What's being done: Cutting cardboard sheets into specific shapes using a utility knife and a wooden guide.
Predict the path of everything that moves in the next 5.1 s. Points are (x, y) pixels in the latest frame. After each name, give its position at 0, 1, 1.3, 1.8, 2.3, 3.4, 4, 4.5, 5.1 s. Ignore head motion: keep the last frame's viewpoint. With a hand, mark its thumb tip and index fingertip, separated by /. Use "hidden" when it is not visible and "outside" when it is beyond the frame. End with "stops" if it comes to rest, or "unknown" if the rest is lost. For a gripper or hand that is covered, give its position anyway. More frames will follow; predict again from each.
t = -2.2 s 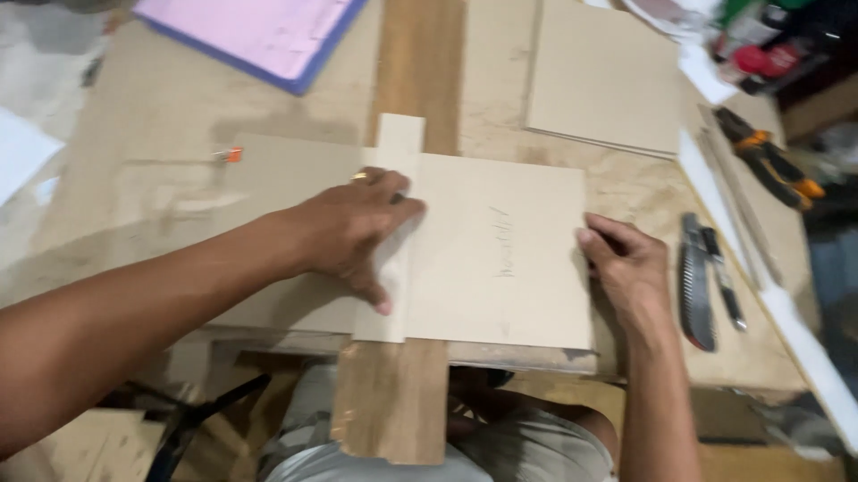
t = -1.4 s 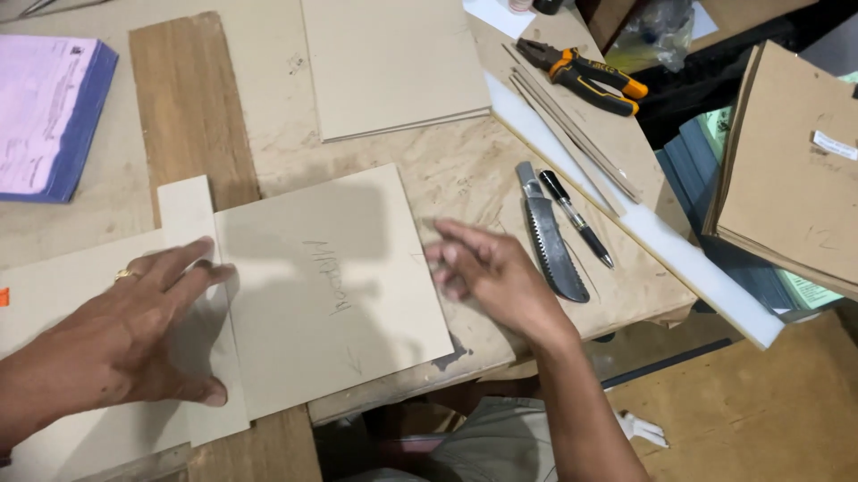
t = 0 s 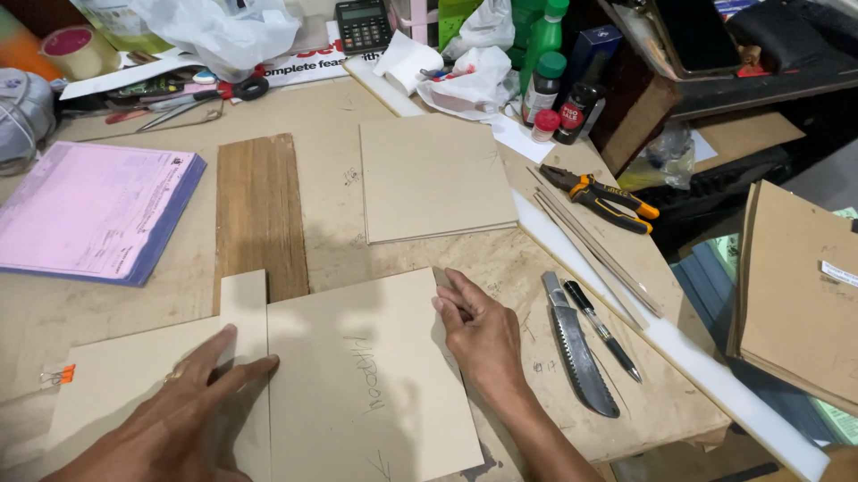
gray utility knife: (578, 348) (578, 348) (578, 348) (578, 348) (578, 348) (571, 382) (294, 391) (251, 344) (228, 335)
cardboard template marked MAROON: (367, 379) (371, 376) (370, 380) (358, 388) (352, 386) (383, 345) stops
left hand: outside/(258, 357) outside/(273, 355) outside/(273, 354) outside/(255, 343) outside/(248, 345) outside/(240, 336) stops
right hand: (438, 303)/(451, 271) (440, 303)/(464, 257) (452, 339)/(455, 302) (448, 394)/(463, 372) (446, 386)/(465, 370) (583, 426)/(586, 381) (263, 425)/(314, 368) (242, 368)/(266, 319) (218, 363)/(248, 319)

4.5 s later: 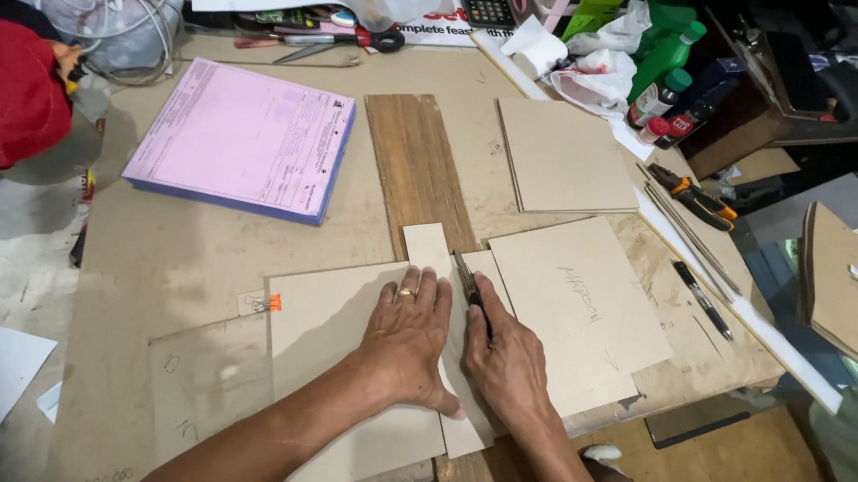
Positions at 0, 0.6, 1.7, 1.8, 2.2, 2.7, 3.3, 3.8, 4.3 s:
gray utility knife: (472, 292) (460, 282) outside outside (541, 384) (470, 291) (462, 284) (501, 458) (543, 441)
right hand: (475, 312)/(479, 272) (468, 306)/(466, 270) outside outside (543, 419)/(552, 360) (478, 321)/(477, 275) (470, 308)/(469, 271) outside/(515, 441) outside/(555, 436)

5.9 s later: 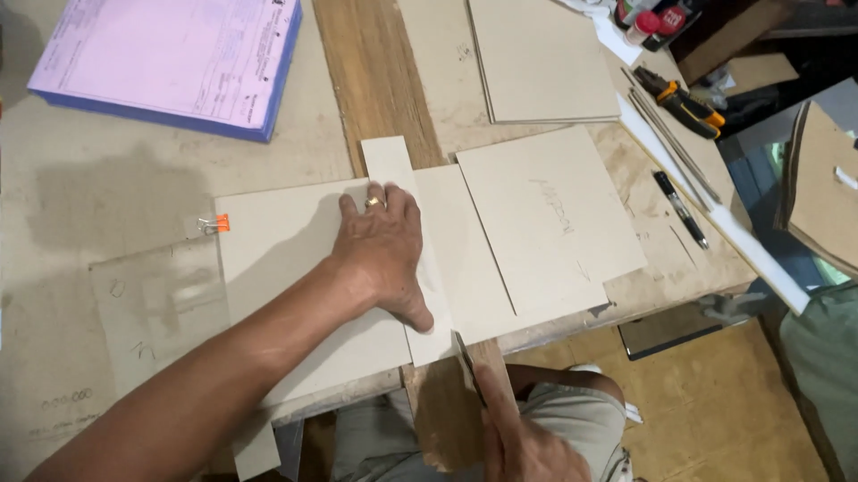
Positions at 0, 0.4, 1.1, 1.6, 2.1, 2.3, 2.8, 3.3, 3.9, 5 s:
gray utility knife: (472, 375) (516, 336) (419, 199) (441, 266) (497, 391) (477, 312) (507, 290) (428, 207) (421, 206) (495, 305)
plain cut cardboard piece: (480, 264) (480, 264) (480, 264) (480, 264) (480, 264) (480, 264) (492, 238) (491, 245) stops
right hand: (484, 413)/(486, 363) (455, 389)/(424, 358) (427, 226)/(428, 180) (448, 288)/(444, 249) (492, 433)/(487, 422) (493, 348)/(490, 295) (506, 318)/(513, 265) (439, 246)/(440, 193) (431, 233)/(427, 198) (505, 346)/(517, 290)

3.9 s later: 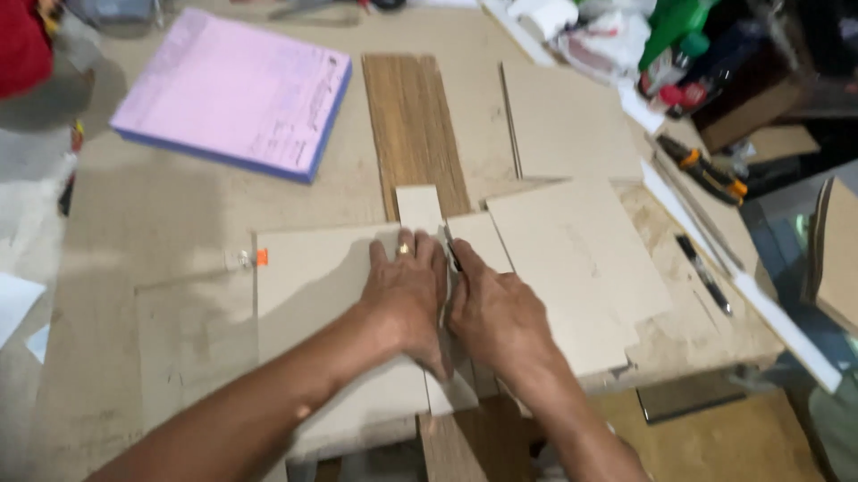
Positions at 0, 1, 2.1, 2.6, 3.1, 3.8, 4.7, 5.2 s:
gray utility knife: (453, 254) (519, 357) (464, 288) (485, 430) (504, 382) (456, 254) (487, 448) (492, 305)
right hand: (461, 281)/(458, 246) (527, 400)/(541, 344) (473, 321)/(469, 280) (500, 477)/(507, 436) (518, 431)/(522, 381) (464, 283)/(466, 237) outside/(505, 440) (496, 346)/(502, 292)

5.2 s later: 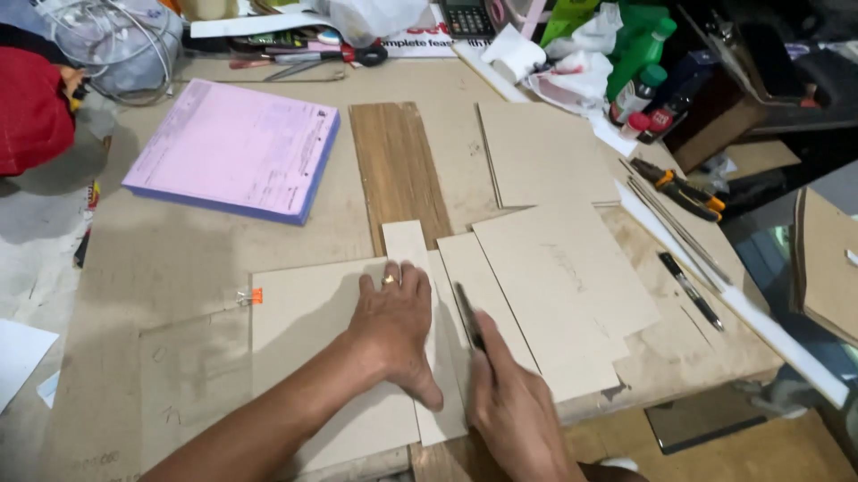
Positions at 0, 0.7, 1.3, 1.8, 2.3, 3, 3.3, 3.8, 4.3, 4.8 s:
gray utility knife: (472, 324) (432, 276) (477, 444) (488, 395) (457, 300) (434, 275) (459, 364) (487, 469) (443, 284) (431, 273)
plain cut cardboard piece: (469, 376) (469, 376) (469, 376) (469, 376) (482, 282) (477, 301) stops
right hand: (477, 363)/(482, 311) (437, 292)/(437, 262) outside/(436, 481) (503, 444)/(504, 390) (464, 340)/(466, 291) (441, 305)/(439, 275) (466, 407)/(465, 357) (483, 474)/outside (451, 322)/(452, 274) (434, 299)/(441, 263)

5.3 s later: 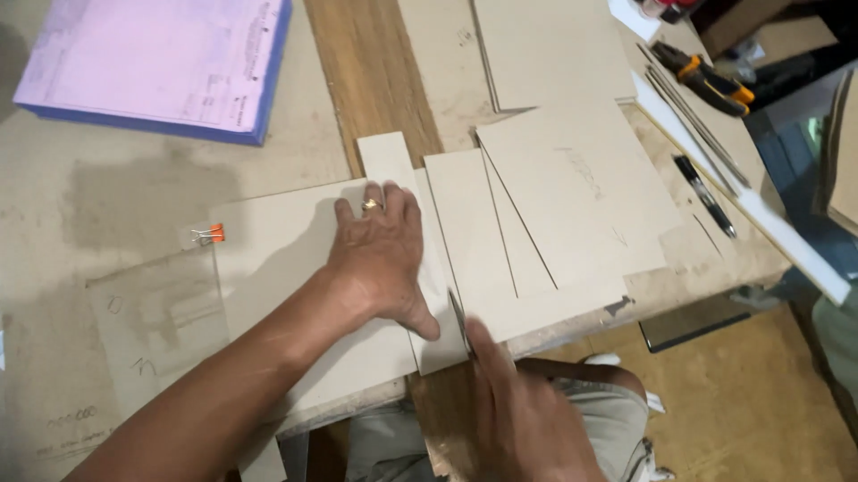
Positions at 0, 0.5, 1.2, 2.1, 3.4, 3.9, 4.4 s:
gray utility knife: (463, 328) (490, 391) (425, 198) (465, 330) hidden hidden hidden
left hand: (433, 344)/(408, 197) (430, 345)/(407, 201) (429, 346)/(410, 199) (433, 345)/(409, 201) (441, 361)/(424, 221) (444, 360)/(424, 214) (437, 343)/(413, 199)
right hand: (480, 373)/(474, 317) (481, 433)/(502, 422) (434, 235)/(434, 186) (477, 381)/(475, 321) unknown

